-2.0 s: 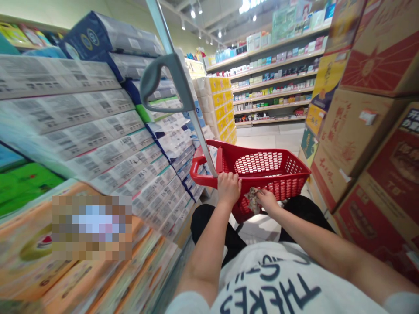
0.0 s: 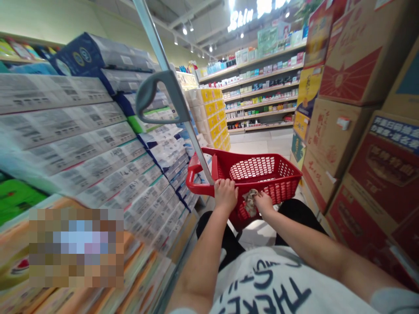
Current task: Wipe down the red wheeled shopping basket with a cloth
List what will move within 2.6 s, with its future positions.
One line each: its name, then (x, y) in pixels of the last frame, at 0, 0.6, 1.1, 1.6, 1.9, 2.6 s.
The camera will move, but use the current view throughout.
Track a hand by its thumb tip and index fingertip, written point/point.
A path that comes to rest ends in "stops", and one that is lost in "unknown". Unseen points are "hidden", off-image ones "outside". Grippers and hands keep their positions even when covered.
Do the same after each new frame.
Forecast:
red wheeled shopping basket: (249, 182) (247, 181) (243, 179) (241, 177) (239, 179) (236, 180)
crumpled grayish cloth: (251, 202) (242, 191) (248, 181) (254, 180) (245, 187) (236, 189)
left hand: (238, 188)/(235, 186) (233, 187)/(231, 184) (227, 184)/(225, 181) (219, 178)/(218, 176) (227, 187)/(226, 183) (231, 185)/(228, 184)
right hand: (253, 194)/(253, 196) (247, 187)/(244, 184) (252, 186)/(248, 183) (259, 183)/(256, 181) (252, 190)/(248, 186) (245, 191)/(239, 185)

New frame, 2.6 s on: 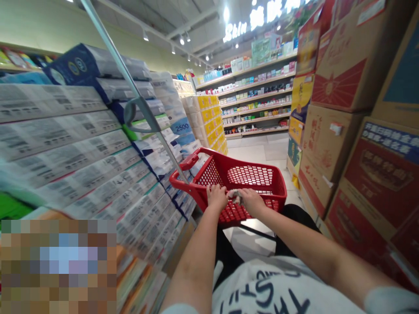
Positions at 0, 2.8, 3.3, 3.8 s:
crumpled grayish cloth: (234, 195) (245, 201) (239, 206) (232, 206)
left hand: (229, 191)/(225, 191) (241, 196)/(235, 189) (235, 202)/(231, 199) (229, 201)/(229, 203)
right hand: (243, 198)/(237, 192) (249, 201)/(245, 199) (239, 195)/(237, 193) (241, 203)/(246, 209)

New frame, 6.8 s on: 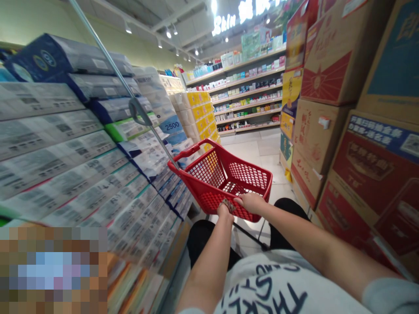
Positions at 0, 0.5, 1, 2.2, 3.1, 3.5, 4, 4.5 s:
red wheeled shopping basket: (224, 179) (225, 179) (227, 179) (232, 175) stops
crumpled grayish cloth: hidden (225, 202) (231, 209) (241, 183) (239, 184) (237, 184) (231, 182) (244, 182)
right hand: (234, 198)/(241, 202) (235, 197)/(241, 202) (236, 197)/(242, 201) (241, 195)/(243, 197) (241, 198)/(243, 196) (241, 197)/(242, 196) (240, 198)/(240, 193) (241, 190)/(240, 179)

